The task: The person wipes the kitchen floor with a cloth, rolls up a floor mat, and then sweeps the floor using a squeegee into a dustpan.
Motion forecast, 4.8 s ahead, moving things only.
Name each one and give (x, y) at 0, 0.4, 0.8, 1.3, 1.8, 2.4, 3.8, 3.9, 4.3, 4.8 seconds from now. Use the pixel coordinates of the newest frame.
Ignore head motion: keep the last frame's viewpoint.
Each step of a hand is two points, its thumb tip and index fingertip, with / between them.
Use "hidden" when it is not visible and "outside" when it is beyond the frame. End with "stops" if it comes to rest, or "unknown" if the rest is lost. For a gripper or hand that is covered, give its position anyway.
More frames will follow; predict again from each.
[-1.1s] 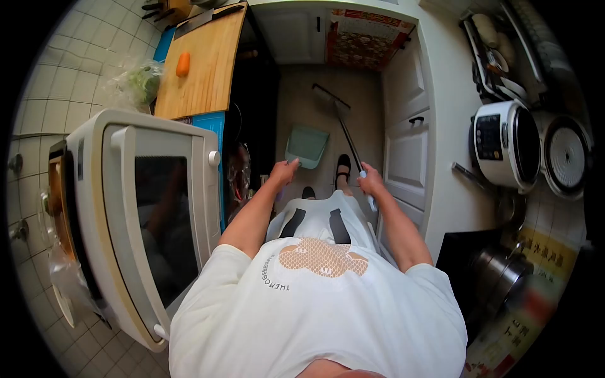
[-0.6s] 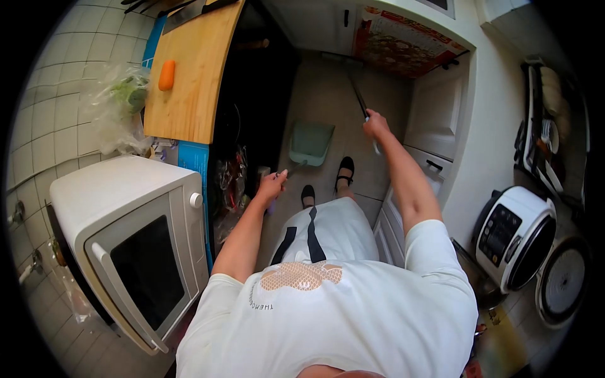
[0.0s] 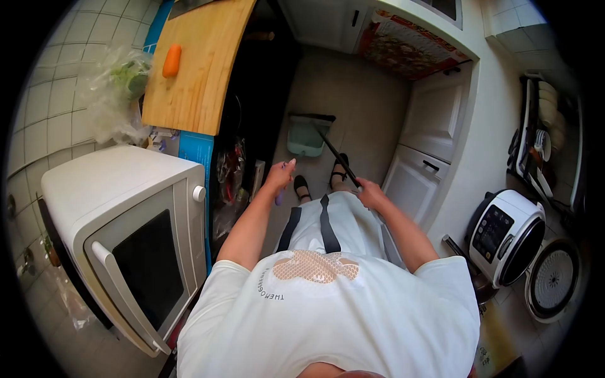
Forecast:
pale green long-handled dustpan: (307, 138) (319, 129) (330, 123) (342, 123) (342, 133) (330, 151) (302, 185) (296, 196) (287, 212) (283, 224)
black long-handled floor squeegee: (333, 149) (377, 108) (359, 154) (396, 111) (383, 167) (363, 182) (355, 181) (358, 182) (322, 225) (333, 197)
left hand: (295, 161)/(292, 171) (302, 159)/(295, 169) (316, 152)/(305, 162) (317, 153)/(308, 163) (320, 156)/(311, 165) (308, 170)/(296, 176) (283, 211)/(278, 217) (279, 220)/(275, 225) (278, 233)/(274, 238) (269, 253)/(267, 258)
right hand: (360, 195)/(358, 179) (387, 148)/(390, 133) (376, 204)/(377, 187) (398, 155)/(401, 141) (373, 213)/(383, 201) (354, 220)/(364, 206) (363, 222)/(368, 206) (361, 215)/(366, 200) (328, 254)/(331, 240) (342, 230)/(345, 213)

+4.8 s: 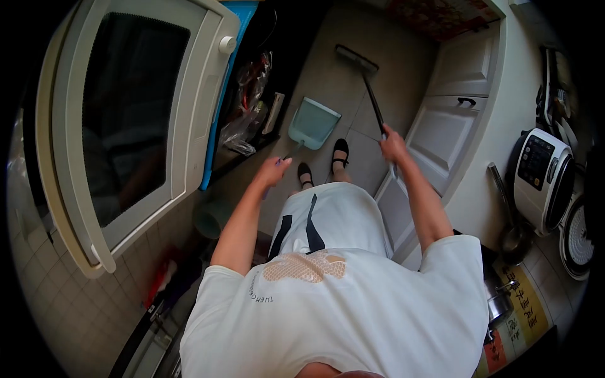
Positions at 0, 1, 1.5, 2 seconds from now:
pale green long-handled dustpan: (314, 124) (272, 195) (279, 196) (271, 202)
black long-handled floor squeegee: (373, 102) (329, 204) (326, 202) (339, 218)
left hand: (291, 159)/(285, 169) (256, 217)/(251, 221) (262, 226)/(257, 230) (254, 231)/(249, 234)
right hand: (382, 141)/(385, 125) (331, 245)/(337, 228) (329, 236)/(332, 221) (338, 252)/(347, 238)

